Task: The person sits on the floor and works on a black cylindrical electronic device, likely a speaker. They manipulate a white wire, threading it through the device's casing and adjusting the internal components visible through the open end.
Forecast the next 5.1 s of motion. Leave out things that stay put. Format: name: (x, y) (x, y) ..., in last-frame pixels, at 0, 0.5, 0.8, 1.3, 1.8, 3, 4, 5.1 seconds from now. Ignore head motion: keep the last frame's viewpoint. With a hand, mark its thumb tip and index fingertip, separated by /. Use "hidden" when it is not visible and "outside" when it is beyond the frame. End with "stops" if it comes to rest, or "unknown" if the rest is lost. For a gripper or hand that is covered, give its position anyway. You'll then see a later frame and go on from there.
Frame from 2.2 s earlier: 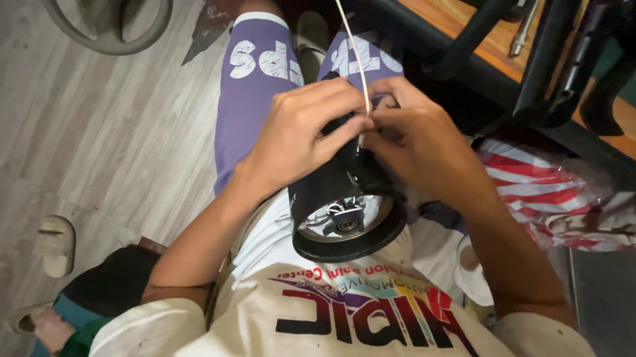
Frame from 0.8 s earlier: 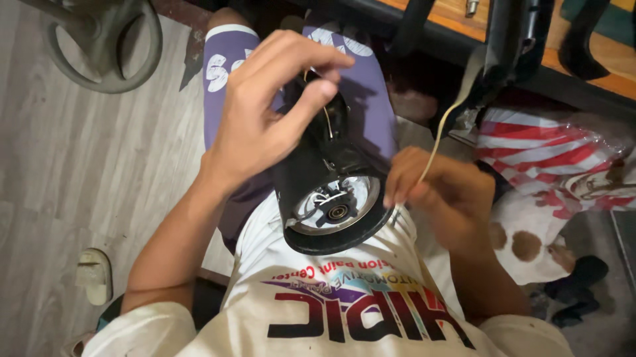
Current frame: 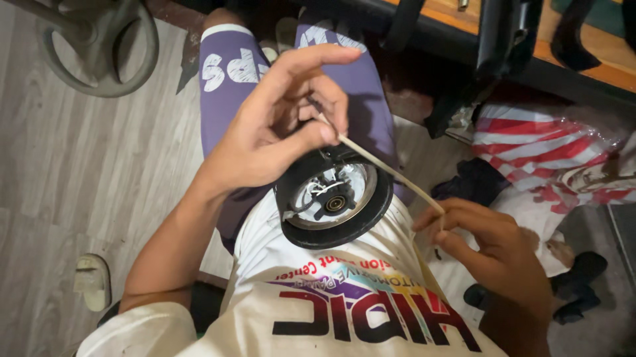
black electric kettle body: (326, 164) (332, 165) (330, 166) (333, 153) (319, 142) (305, 130) (270, 146) (281, 133)
loose white wire: (393, 174) (420, 178) (421, 172) (384, 143) (366, 134) (336, 115) (313, 104) (315, 87)
left hand: (334, 133)/(344, 56) (375, 141)/(390, 63) (389, 148)/(427, 73) (312, 156)/(356, 132) (291, 148)/(309, 111) (272, 145)/(288, 112) (232, 152)/(265, 132) (243, 140)/(276, 123)
right hand: (438, 238)/(428, 240) (461, 265)/(430, 178) (422, 198)/(420, 162) (407, 146)/(408, 141) (382, 134)/(381, 124) (357, 102)/(348, 97) (337, 100)/(312, 87) (322, 89)/(301, 64)

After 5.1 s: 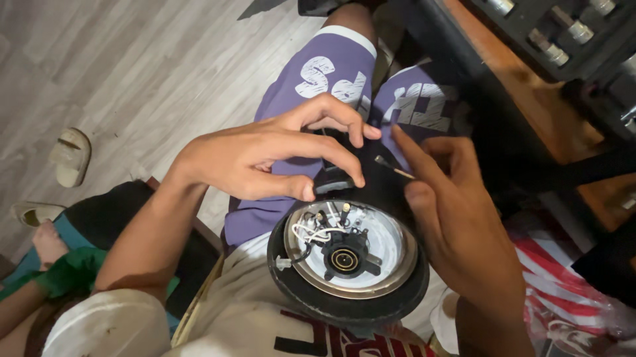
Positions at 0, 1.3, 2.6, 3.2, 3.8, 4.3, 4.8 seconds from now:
black electric kettle body: (350, 213) (361, 203) (376, 211) (373, 217) (380, 225) (387, 258) (381, 260)
loose white wire: (402, 173) (417, 180) (427, 180) (428, 179) (398, 197) (405, 260) (403, 273)
left hand: (311, 204)/(346, 187) (332, 202)/(368, 183) (340, 211)/(377, 187) (345, 216)/(382, 190) (359, 238)/(370, 164) (368, 307)/(373, 215) (379, 327)/(355, 260)
right hand: (410, 184)/(402, 136) (397, 185)/(400, 172) (409, 183)/(405, 176) (397, 184)/(400, 173) (406, 201)/(410, 193) (419, 269)/(423, 261) (416, 279)/(415, 268)

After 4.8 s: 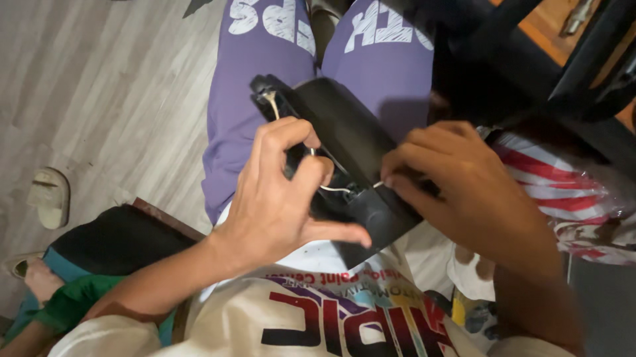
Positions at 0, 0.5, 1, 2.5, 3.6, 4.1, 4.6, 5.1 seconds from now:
black electric kettle body: (348, 169) (350, 145) (357, 145) (286, 108) (296, 115) (228, 115) (252, 95) (309, 101)
loose white wire: (380, 183) hidden hidden (379, 140) (420, 134) (351, 113) (338, 90) (394, 96)
left hand: (366, 240)/(320, 174) (357, 205)/(366, 166) (301, 138)/(301, 103) (197, 101)/(186, 77) (221, 99)/(218, 80) (254, 142)/(232, 98) (247, 96)/(245, 58) (259, 63)/(267, 45)
right hand: (394, 184)/(390, 174) (388, 165)/(385, 155) (416, 164)/(414, 152) (387, 145)/(391, 133) (381, 171)/(411, 119) (314, 164)/(344, 83) (308, 136)/(311, 69) (393, 113)/(381, 79)

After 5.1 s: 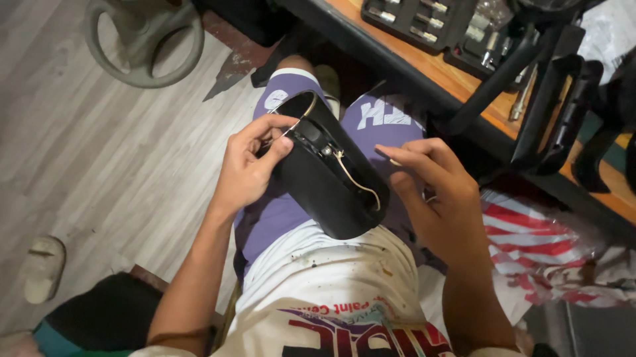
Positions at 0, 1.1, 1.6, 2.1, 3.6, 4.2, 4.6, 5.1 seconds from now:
black electric kettle body: (328, 169) (349, 193) (351, 197) (353, 197) (343, 204) (357, 200) (367, 196) (371, 185)
loose white wire: (397, 164) hidden hidden hidden (344, 162) (421, 138) (469, 165) (456, 146)
left hand: (289, 142)/(295, 128) (280, 153)/(285, 147) (301, 193)/(302, 136) (317, 200)/(330, 164) (295, 199)/(309, 170) (327, 207)/(339, 167) (360, 210)/(380, 157) (370, 197)/(382, 150)
right hand: (397, 175)/(387, 152) (415, 177)/(405, 159) (396, 174)/(388, 161) (387, 170)/(377, 157) (345, 162)/(344, 161) (388, 155)/(384, 148) (459, 128)/(459, 129) (465, 81)/(461, 67)

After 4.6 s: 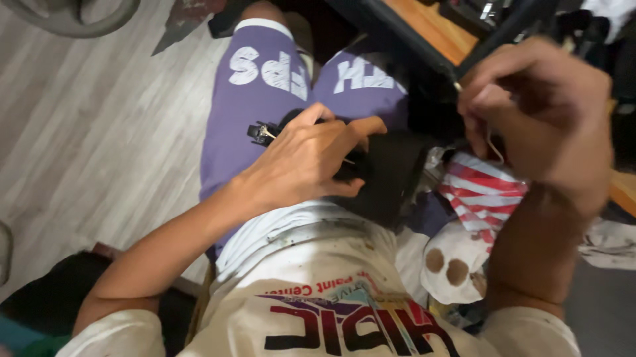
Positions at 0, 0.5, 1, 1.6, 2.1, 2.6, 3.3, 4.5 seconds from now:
black electric kettle body: (368, 171) (371, 158) (367, 162) (366, 155) (365, 153) (370, 156) (369, 158) (371, 180)
loose white wire: (489, 137) (469, 112) (345, 118) (352, 111) (351, 159) (373, 152) (499, 121) (504, 151)
left hand: (359, 186)/(383, 127) (368, 171)/(385, 117) (365, 177)/(383, 131) (366, 176)/(370, 140) (367, 179)/(377, 140) (368, 192)/(383, 172) (362, 190)/(375, 158) (358, 207)/(375, 182)
right hand: (480, 92)/(481, 94) (488, 33)/(484, 14) (338, 49)/(355, 26) (365, 201)/(378, 186) (361, 199)/(363, 185) (358, 216)/(369, 206) (413, 134)/(414, 132) (416, 158)/(420, 160)

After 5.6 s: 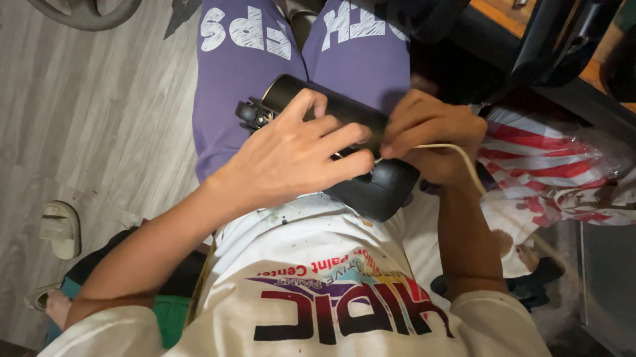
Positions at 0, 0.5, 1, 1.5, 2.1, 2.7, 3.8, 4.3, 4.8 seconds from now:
black electric kettle body: (340, 147) (339, 146) (342, 147) (339, 147) (337, 148) (335, 147) (339, 143) (330, 141) (315, 143)
loose white wire: (465, 157) (422, 202) (362, 177) (363, 225) (404, 241) (379, 243) (334, 236) (308, 232) (301, 238)
left hand: (344, 164)/(351, 157) (350, 173)/(349, 150) (350, 175)/(346, 149) (347, 173)/(344, 147) (345, 170)/(346, 142) (347, 174)/(341, 145) (351, 167)/(356, 152) (327, 154)/(329, 139) (318, 166)/(313, 115)
right hand: (385, 158)/(390, 147) (374, 158)/(377, 145) (377, 151)/(375, 144) (382, 156)/(376, 148) (391, 164)/(380, 149) (383, 162)/(370, 151) (385, 146)/(388, 145) (365, 153)/(354, 147) (348, 140)/(329, 140)

